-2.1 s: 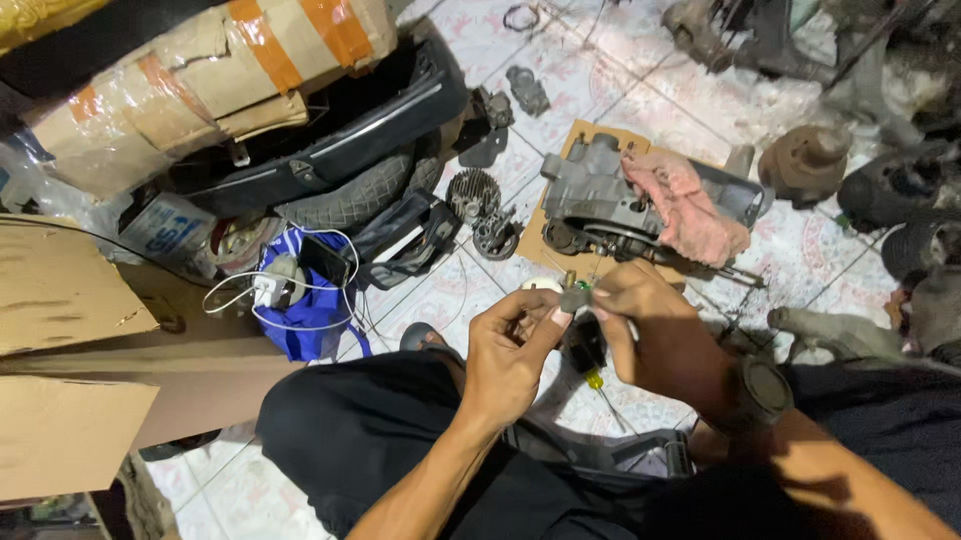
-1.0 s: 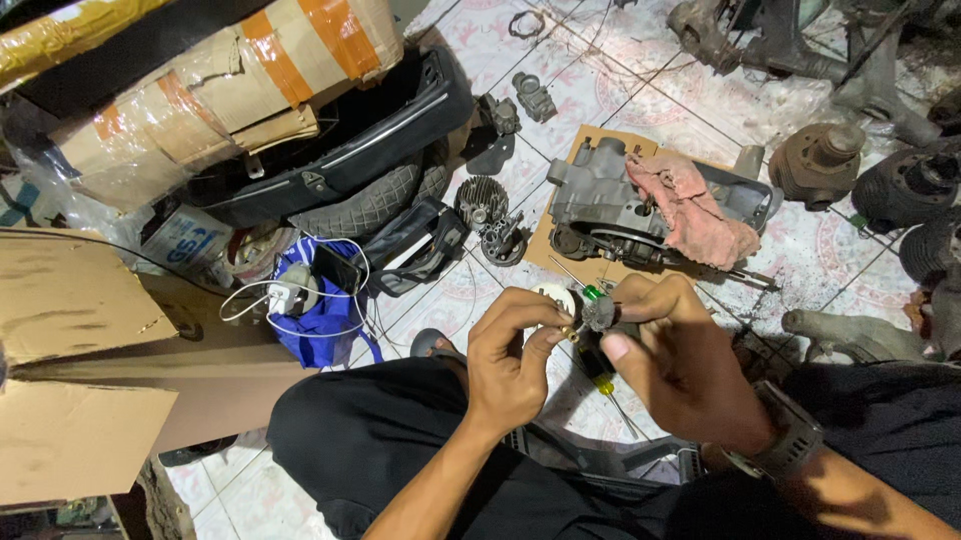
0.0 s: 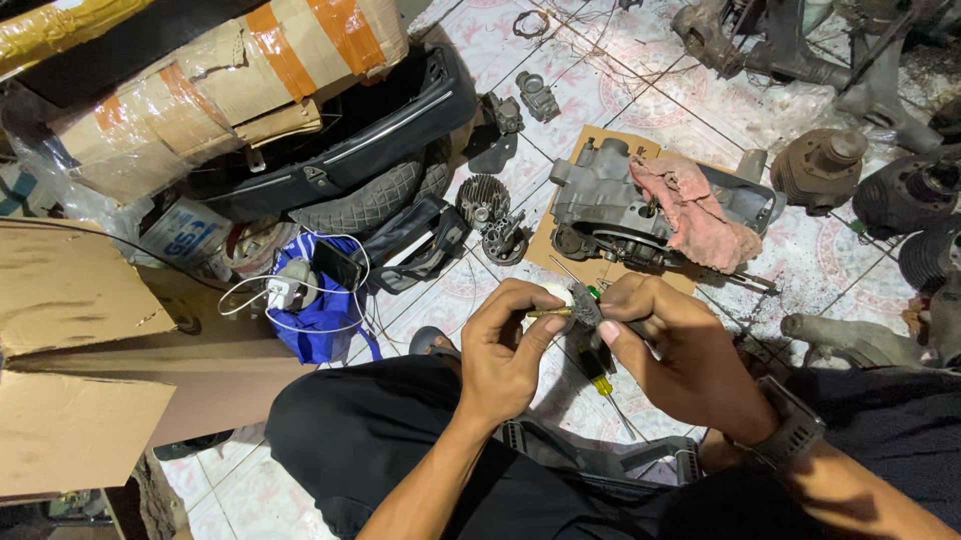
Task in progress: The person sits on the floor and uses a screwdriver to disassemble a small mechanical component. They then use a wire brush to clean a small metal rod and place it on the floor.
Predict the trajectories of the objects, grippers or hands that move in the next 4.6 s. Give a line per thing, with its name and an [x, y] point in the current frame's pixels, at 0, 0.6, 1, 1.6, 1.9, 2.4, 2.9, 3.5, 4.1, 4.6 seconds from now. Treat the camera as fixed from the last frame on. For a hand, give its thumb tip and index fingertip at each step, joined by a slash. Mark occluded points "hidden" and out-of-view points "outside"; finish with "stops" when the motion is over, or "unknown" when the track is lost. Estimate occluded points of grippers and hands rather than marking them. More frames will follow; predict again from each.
small dark wire brush: [589, 309] [588, 311] [587, 310] [589, 313] [590, 314] [590, 319] [593, 319] [596, 317] [609, 302] [592, 324]

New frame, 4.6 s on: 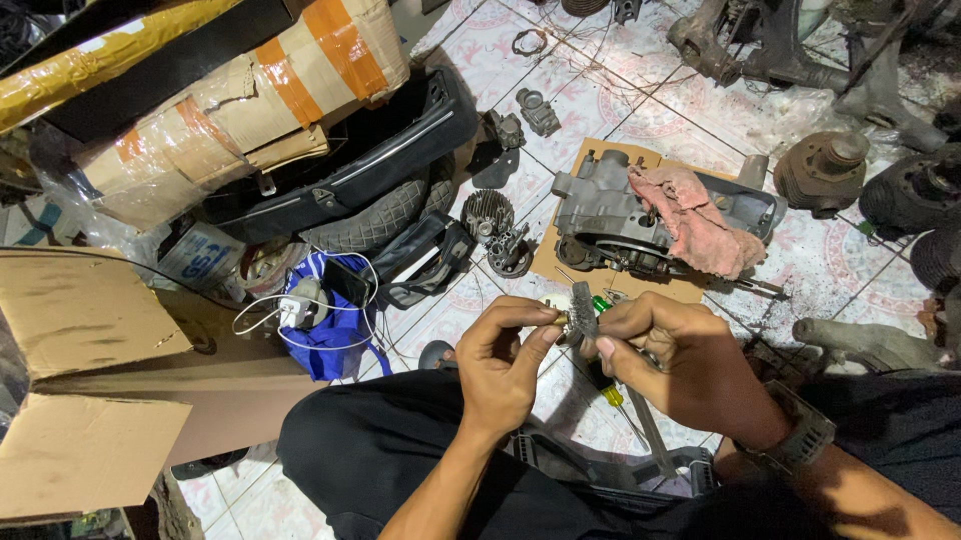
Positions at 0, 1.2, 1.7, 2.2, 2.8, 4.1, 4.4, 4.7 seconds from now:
small dark wire brush: [590, 333] [592, 332] [588, 328] [588, 328] [589, 330] [592, 310] [591, 328] [587, 328]
right hand: [605, 352]/[608, 344] [601, 342]/[612, 335] [600, 340]/[612, 339] [593, 342]/[610, 340] [594, 344]/[609, 340] [603, 330]/[615, 331] [602, 347]/[621, 350] [600, 355]/[614, 359]

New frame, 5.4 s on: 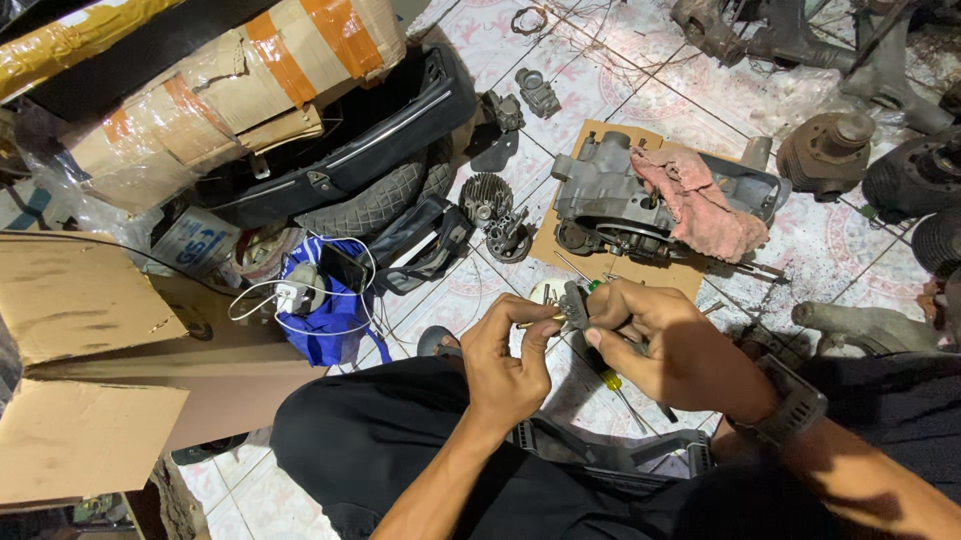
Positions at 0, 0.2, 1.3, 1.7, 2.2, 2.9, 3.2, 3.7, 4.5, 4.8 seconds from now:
small dark wire brush: [578, 310] [577, 312] [635, 269] [645, 238] [571, 292] [518, 219] [500, 195] [491, 191] [486, 199] [486, 200]
brass jet tube: [550, 318] [553, 322] [537, 330] [494, 278] [560, 324] [526, 262] hidden hidden hidden hidden
left hand: [551, 313]/[552, 316] [553, 313]/[554, 316] [530, 320]/[548, 332] [497, 283]/[510, 269] [571, 335]/[547, 319] [519, 299]/[502, 276] [484, 255]/[450, 233] [501, 242]/[462, 217] [502, 243]/[473, 217] [501, 243]/[471, 217]
right hand: [600, 340]/[612, 344] [597, 341]/[612, 344] [638, 297]/[660, 299] [652, 254]/[664, 245] [578, 325]/[564, 314] [536, 261]/[532, 253] [505, 218]/[495, 212] [493, 213]/[488, 209] [487, 222]/[488, 217] [491, 224]/[489, 220]

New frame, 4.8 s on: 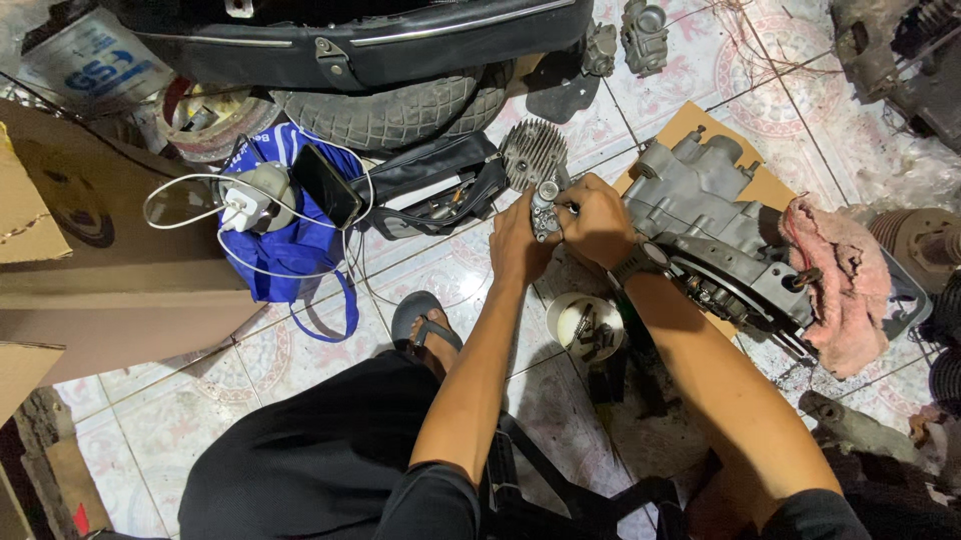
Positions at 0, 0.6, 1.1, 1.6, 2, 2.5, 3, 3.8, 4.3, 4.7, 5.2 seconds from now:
small dark wire brush: [565, 177] [604, 182] [663, 278] [825, 397] [797, 375] [781, 374] [815, 432] [881, 485] [857, 497] [784, 477] [797, 491]
thin brass rod: hidden hidden hidden hidden hidden hidden [627, 297] [653, 415] [675, 512] [729, 503] [756, 537]
grey metal carburetor body: [545, 210] [556, 213] [564, 230] stops
left hand: [558, 237]/[531, 188] [563, 240]/[524, 189] [525, 251]/[506, 257] [606, 319]/[604, 311] [599, 321]/[593, 307] [597, 316]/[597, 297] [628, 310]/[614, 291] [594, 473]/[595, 459] [722, 523]/[723, 510] [723, 509]/[727, 484] outside/[756, 523]
right hand: [558, 212]/[557, 204] [599, 213]/[588, 205] [680, 296]/[664, 282] [831, 450]/[805, 430] [805, 435]/[765, 408] [784, 419]/[761, 410] [880, 466]/[823, 439] [883, 509]/[938, 514] [863, 532]/[875, 510] [775, 527]/[796, 465] [790, 531]/[810, 477]

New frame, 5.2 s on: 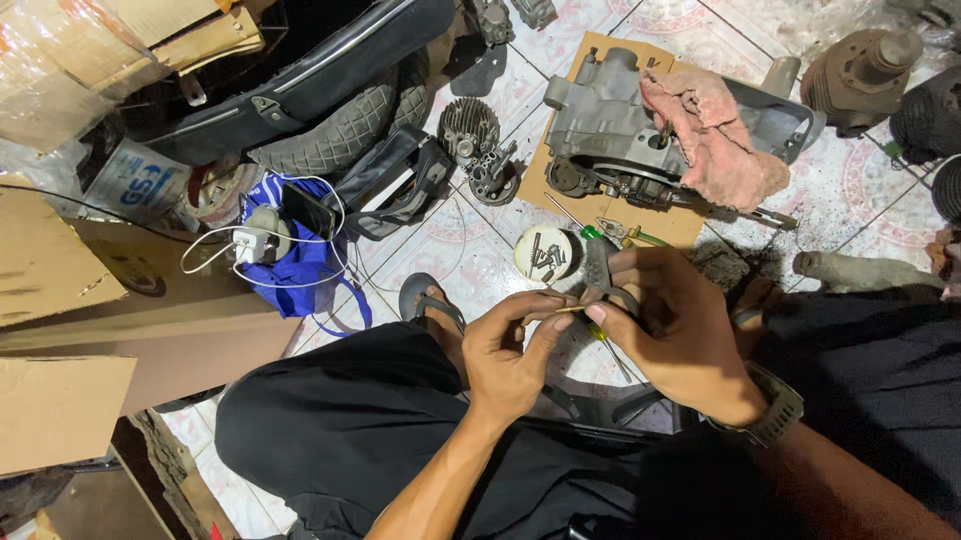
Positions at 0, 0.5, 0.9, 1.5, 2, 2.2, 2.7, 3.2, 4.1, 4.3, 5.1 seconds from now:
small dark wire brush: [598, 273] [593, 285] [573, 290] [579, 294] [594, 295] [589, 301] [559, 320] [565, 306] [557, 283] [559, 283] [577, 289]
thin brass rod: [562, 310] [551, 295] [542, 286] [548, 303] [548, 319] [545, 318] [542, 314] [533, 305] [563, 333] [565, 333] [539, 320]
left hand: [565, 315]/[558, 300] [547, 303]/[541, 296] [541, 301]/[532, 299] [543, 314]/[542, 319] [542, 329]/[538, 336] [536, 328]/[532, 334] [543, 321]/[536, 327] [531, 318]/[521, 320] [569, 329]/[558, 325] [569, 330]/[561, 327] [533, 317]/[534, 313]
right hand: [595, 302]/[610, 261] [604, 302]/[612, 295] [580, 307]/[594, 319] [593, 297]/[606, 321] [596, 302]/[611, 327] [590, 311]/[609, 333] [563, 320]/[575, 338] [567, 315]/[579, 331] [565, 304]/[573, 297] [565, 304]/[573, 298] [587, 307]/[598, 305]

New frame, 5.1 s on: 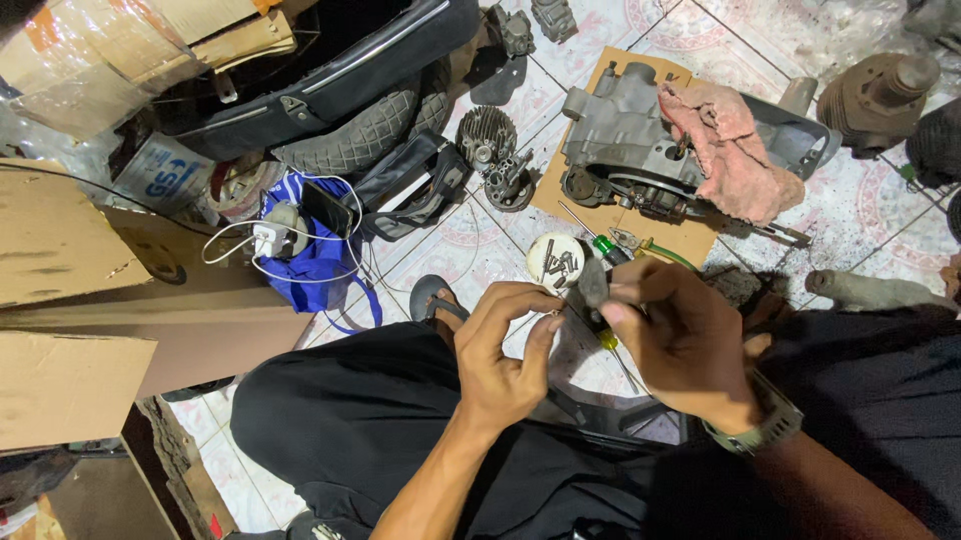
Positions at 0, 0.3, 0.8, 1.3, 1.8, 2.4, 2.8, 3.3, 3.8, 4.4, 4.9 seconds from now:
small dark wire brush: [595, 287] [575, 305] [570, 307] [570, 306] [571, 313] [585, 300] [598, 322] [581, 330] [575, 325] [571, 326] [569, 317]
thin brass rod: [559, 312] [552, 310] [547, 315] [547, 315] [551, 325] [556, 317] [551, 344] [549, 330] [546, 329] stops
left hand: [553, 309]/[553, 305] [552, 314]/[546, 308] [545, 312]/[544, 309] [546, 320]/[510, 308] [547, 327]/[502, 314] [553, 326]/[510, 305] [547, 339]/[539, 337] [543, 329]/[544, 321] [542, 329]/[546, 324] [545, 327]/[540, 320] [542, 320]/[537, 322]
right hand: [604, 304]/[615, 302] [602, 316]/[599, 307] [601, 317]/[597, 311] [599, 320]/[599, 319] [604, 317]/[601, 322] [592, 320]/[604, 325] [616, 340]/[644, 355] [599, 348]/[612, 353] [595, 345]/[613, 345] [593, 342]/[605, 345] [593, 339]/[608, 339]

